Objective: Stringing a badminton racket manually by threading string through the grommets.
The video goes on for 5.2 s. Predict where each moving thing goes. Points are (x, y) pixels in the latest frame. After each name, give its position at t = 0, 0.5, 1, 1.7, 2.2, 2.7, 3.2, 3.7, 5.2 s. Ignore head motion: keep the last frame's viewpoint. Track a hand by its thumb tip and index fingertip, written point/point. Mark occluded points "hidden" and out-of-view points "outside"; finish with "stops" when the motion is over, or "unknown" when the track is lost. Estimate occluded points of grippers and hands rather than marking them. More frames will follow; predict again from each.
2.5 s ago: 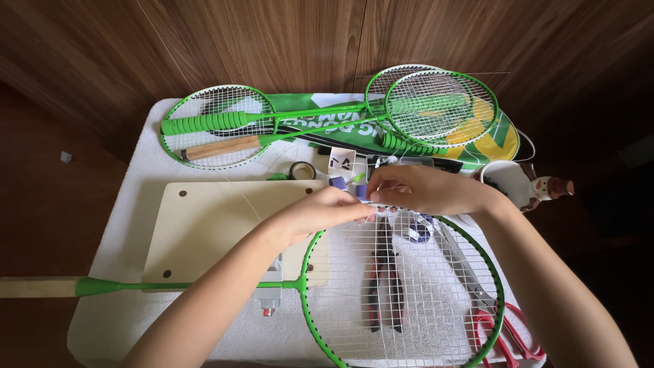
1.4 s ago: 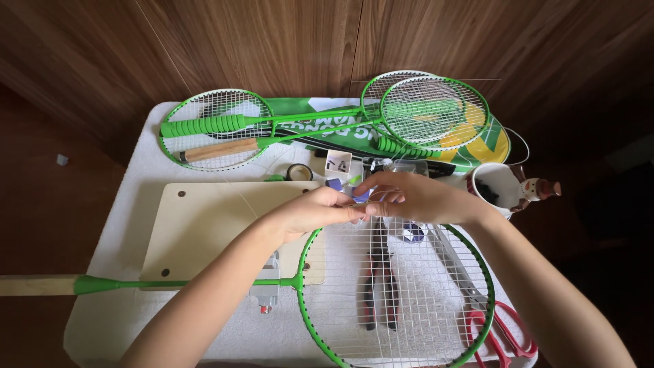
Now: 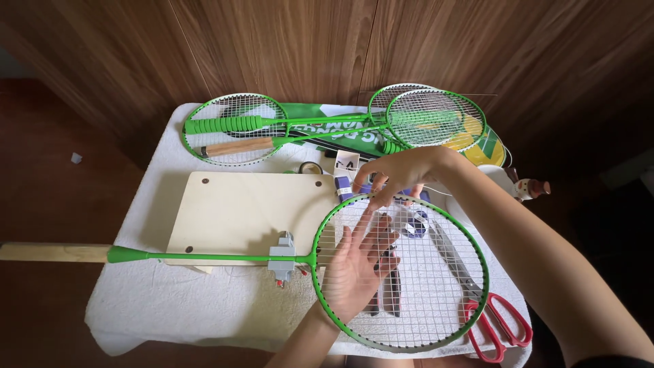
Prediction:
thin white racket string: (372, 201) (370, 188) (366, 209) (365, 210) (369, 206) (372, 207) (369, 212) (370, 214) (368, 224)
left hand: (344, 226)/(374, 209) (344, 229)/(369, 211) (345, 228)/(370, 214) (335, 236)/(360, 217) (335, 233)/(370, 217) (339, 240)/(368, 223) (337, 236)/(365, 219) (340, 241)/(365, 224) (332, 250)/(365, 234)
right hand: (371, 211)/(356, 193) (370, 200)/(367, 181) (373, 213)/(368, 208) (386, 227)/(369, 218) (383, 219)/(367, 210) (380, 216)/(367, 201) (377, 220)/(369, 212) (376, 220)/(368, 210) (373, 231)/(355, 207)

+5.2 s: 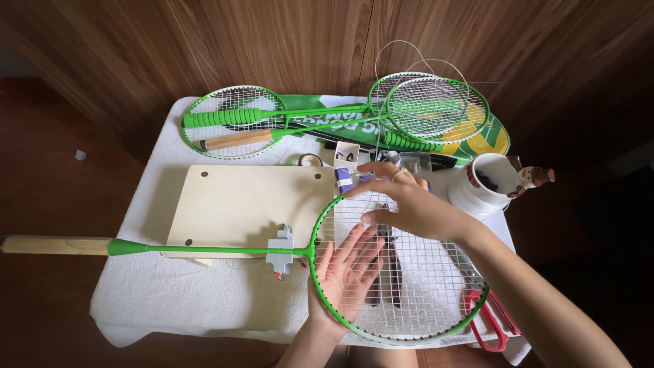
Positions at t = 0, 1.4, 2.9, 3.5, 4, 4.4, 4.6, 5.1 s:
thin white racket string: (365, 218) (357, 230) (360, 228) (356, 234) (355, 234) (352, 237) (357, 238) (353, 246)
left hand: (329, 243)/(362, 227) (329, 243)/(358, 230) (316, 253)/(356, 235) (314, 252)/(356, 235) (314, 252)/(358, 236) (314, 260)/(354, 241) (314, 261)/(355, 242) (315, 257)/(359, 246)
right hand: (370, 224)/(352, 200) (369, 235)/(353, 223) (366, 237)/(349, 207) (368, 242)/(358, 236) (357, 244)/(356, 230) (352, 245)/(343, 217) (360, 244)/(345, 212) (364, 257)/(353, 250)

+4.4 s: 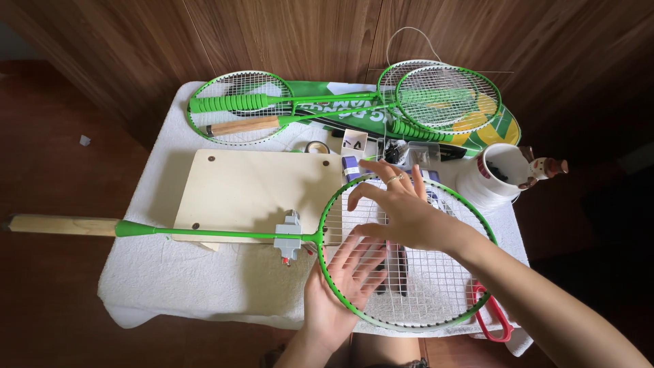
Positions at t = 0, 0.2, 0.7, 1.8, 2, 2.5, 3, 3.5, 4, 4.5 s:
thin white racket string: (359, 227) (363, 228) (360, 236) (360, 243) (365, 245) (368, 251) (362, 253) (363, 255) (368, 253) (369, 257)
left hand: (320, 249)/(360, 231) (320, 250)/(361, 232) (320, 247)/(365, 236) (318, 262)/(360, 246) (319, 264)/(360, 246) (323, 253)/(369, 247) (322, 251)/(369, 245) (319, 254)/(369, 252) (322, 265)/(366, 255) (318, 273)/(361, 258)
right hand: (358, 235)/(350, 207) (366, 234)/(352, 202) (371, 247)/(360, 239) (362, 250)/(348, 224) (373, 247)/(351, 223) (378, 254)/(370, 246) (385, 261)/(360, 250) (391, 273)/(367, 257) (540, 287)/(547, 265) (376, 260)/(381, 213)

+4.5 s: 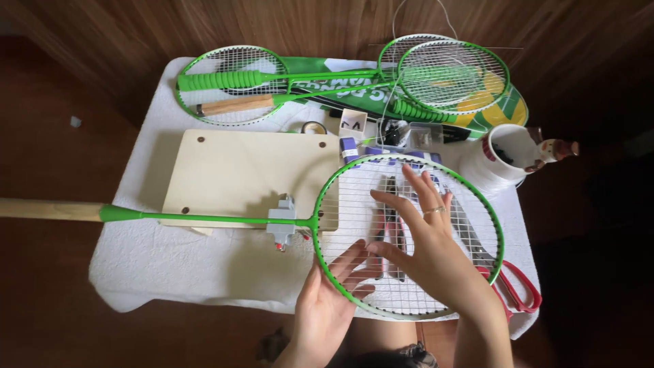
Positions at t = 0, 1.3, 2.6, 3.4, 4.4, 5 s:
thin white racket string: (366, 244) (351, 250) (358, 258) (358, 264) (355, 267) (354, 269)
left hand: (315, 261)/(359, 245) (312, 263)/(353, 245) (320, 257)/(353, 251) (320, 264)/(364, 258) (303, 277)/(346, 269) (315, 269)/(358, 262)
right hand: (374, 247)/(378, 198) (352, 247)/(346, 203) (381, 256)/(364, 249) (362, 272)/(364, 260) (380, 278)/(362, 266) (379, 281)/(352, 271)

